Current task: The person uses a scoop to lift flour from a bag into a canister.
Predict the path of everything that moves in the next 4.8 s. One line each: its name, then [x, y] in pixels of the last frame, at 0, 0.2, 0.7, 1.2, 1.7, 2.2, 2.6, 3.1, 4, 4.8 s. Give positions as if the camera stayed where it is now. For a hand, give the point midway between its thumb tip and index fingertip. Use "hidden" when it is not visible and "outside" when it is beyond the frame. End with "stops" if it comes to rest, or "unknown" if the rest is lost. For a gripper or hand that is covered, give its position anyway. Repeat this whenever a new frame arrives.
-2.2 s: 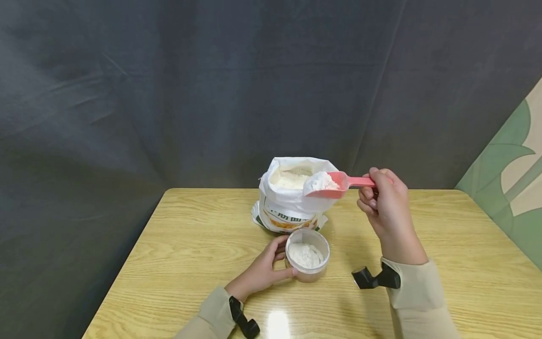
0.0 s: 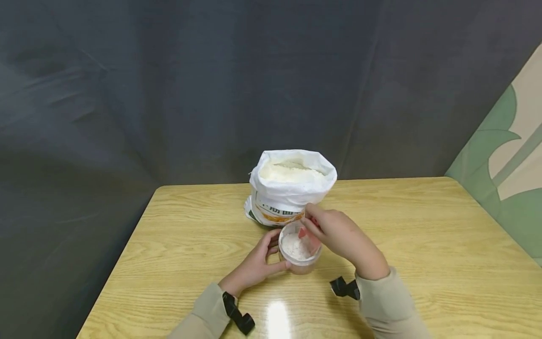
pink plastic scoop: [310, 236] [308, 238] [311, 232] [313, 229] [321, 224] [326, 214] [336, 199] [349, 175] [323, 166] [300, 168]
right hand: [312, 223] [310, 225] [314, 222] [318, 221] [333, 214] [350, 201] [368, 187] [385, 168] [344, 155] [310, 155]

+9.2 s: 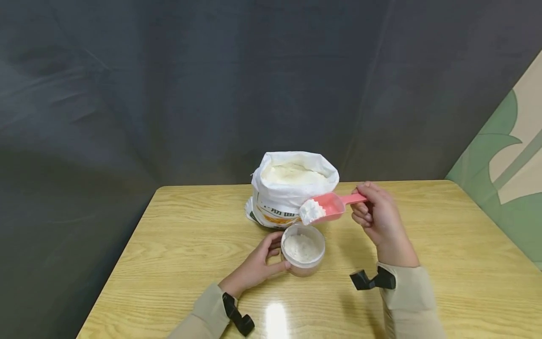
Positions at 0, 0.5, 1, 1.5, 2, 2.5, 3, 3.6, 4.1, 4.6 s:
pink plastic scoop: [335, 204] [334, 211] [330, 217] [327, 222] [324, 226] [320, 229] [315, 231] [318, 233] [318, 230] [320, 226]
right hand: [365, 190] [360, 193] [353, 198] [347, 202] [339, 206] [333, 209] [324, 214] [325, 217] [326, 216] [331, 212]

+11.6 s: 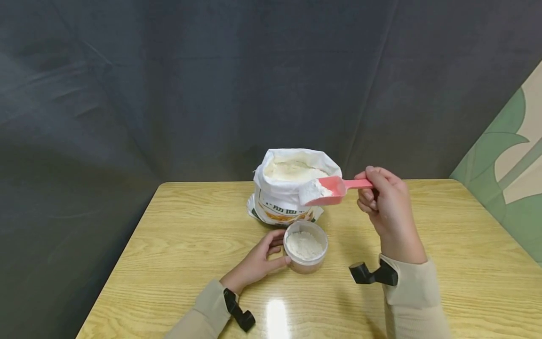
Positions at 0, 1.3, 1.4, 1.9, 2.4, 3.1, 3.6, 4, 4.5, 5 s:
pink plastic scoop: [337, 187] [328, 220] [328, 220] [325, 223] [325, 225] [322, 224] [321, 222] [327, 220] stops
right hand: [368, 172] [345, 200] [343, 201] [338, 204] [337, 205] [329, 206] [331, 209] [336, 208] [338, 206] [346, 203]

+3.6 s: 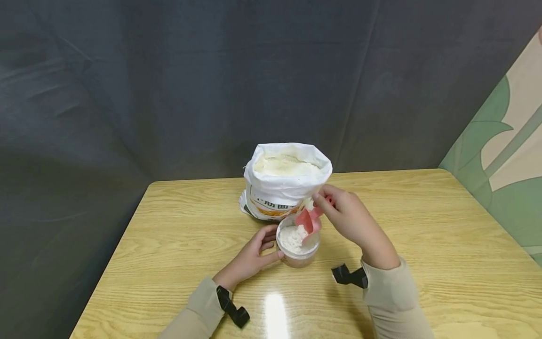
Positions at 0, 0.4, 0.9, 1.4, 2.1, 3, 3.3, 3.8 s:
pink plastic scoop: [313, 217] [318, 214] [321, 213] [321, 212] [327, 204] [328, 201] [336, 195] [344, 167]
right hand: [321, 203] [326, 202] [329, 200] [336, 197] [348, 186] [352, 183] [364, 178] [377, 154]

